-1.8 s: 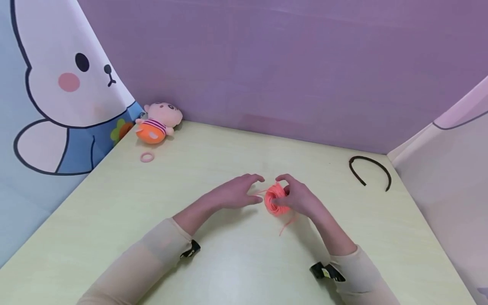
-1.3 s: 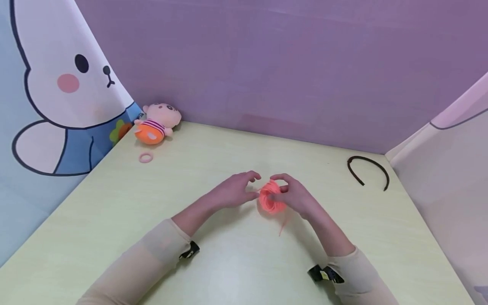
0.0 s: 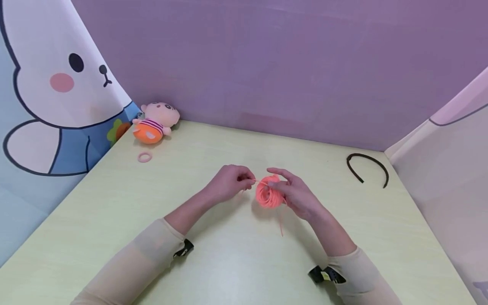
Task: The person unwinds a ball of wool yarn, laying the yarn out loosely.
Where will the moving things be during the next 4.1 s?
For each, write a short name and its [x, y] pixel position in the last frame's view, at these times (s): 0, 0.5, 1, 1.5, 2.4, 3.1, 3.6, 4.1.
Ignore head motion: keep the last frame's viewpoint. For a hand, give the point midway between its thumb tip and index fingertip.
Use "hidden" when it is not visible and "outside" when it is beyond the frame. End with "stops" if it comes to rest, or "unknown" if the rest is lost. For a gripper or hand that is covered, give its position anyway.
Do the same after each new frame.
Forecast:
coral pink ball of yarn: [269, 192] [274, 188] [278, 185] stops
left hand: [252, 183] [246, 178] [237, 170] [224, 161] [200, 149] [201, 157] [252, 184] [267, 189]
right hand: [267, 178] [271, 175] [276, 172] stops

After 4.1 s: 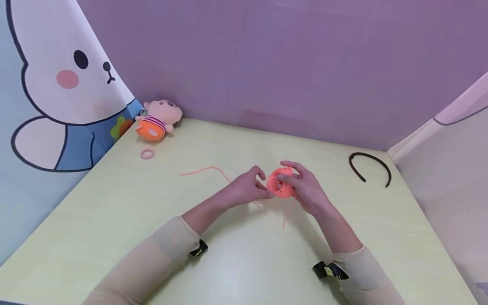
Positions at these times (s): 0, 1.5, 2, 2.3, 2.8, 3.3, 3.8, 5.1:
left hand: [268, 187] [257, 187] [243, 167] [235, 162] [226, 158] [212, 151] [197, 146] [259, 182]

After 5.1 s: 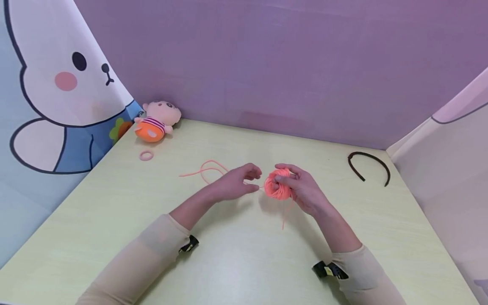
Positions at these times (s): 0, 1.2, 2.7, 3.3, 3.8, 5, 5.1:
left hand: [259, 182] [248, 166] [207, 141] [236, 158] [262, 182] [238, 159] [235, 157]

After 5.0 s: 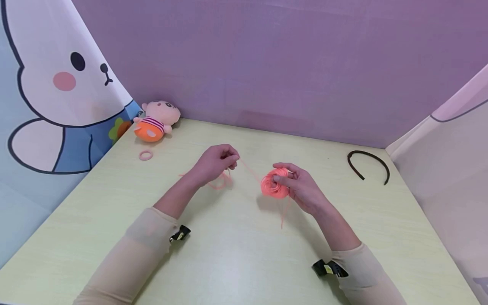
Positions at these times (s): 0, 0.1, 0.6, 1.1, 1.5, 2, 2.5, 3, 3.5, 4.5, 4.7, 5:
left hand: [237, 159] [234, 157] [219, 150] [203, 140] [193, 136] [185, 131] [214, 152] [255, 174] [260, 182] [256, 175] [255, 174] [253, 173]
right hand: [272, 173] [272, 173] [272, 173] [272, 173] [273, 173] [273, 173] [272, 175] [265, 180] [264, 183] [275, 169] stops

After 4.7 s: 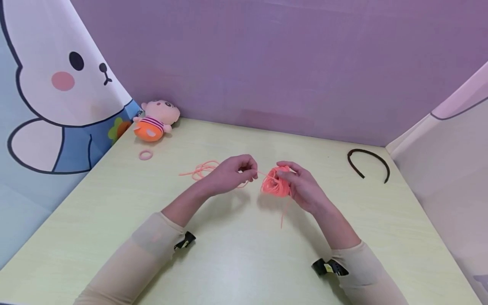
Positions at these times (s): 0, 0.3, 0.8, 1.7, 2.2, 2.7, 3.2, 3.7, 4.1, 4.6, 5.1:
coral pink ball of yarn: [277, 182] [278, 181] [281, 178] [281, 178] [280, 177] [279, 178] [276, 183] [271, 188] stops
left hand: [254, 174] [252, 172] [254, 176] [242, 168] [233, 164] [220, 159] [213, 161] [247, 182] [257, 191] [242, 173] [237, 163]
right hand: [276, 169] [278, 168] [280, 166] [281, 167] [280, 166] [279, 167] [276, 171] [270, 177] [268, 179] [267, 181] [270, 177]

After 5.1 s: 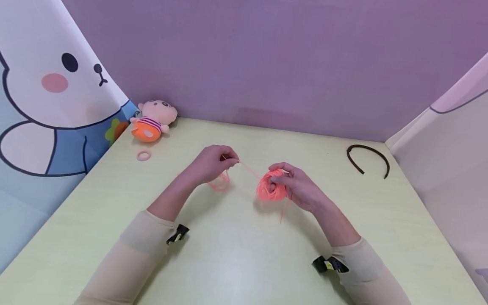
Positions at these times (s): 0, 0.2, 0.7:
left hand: [235, 163] [229, 160] [211, 156]

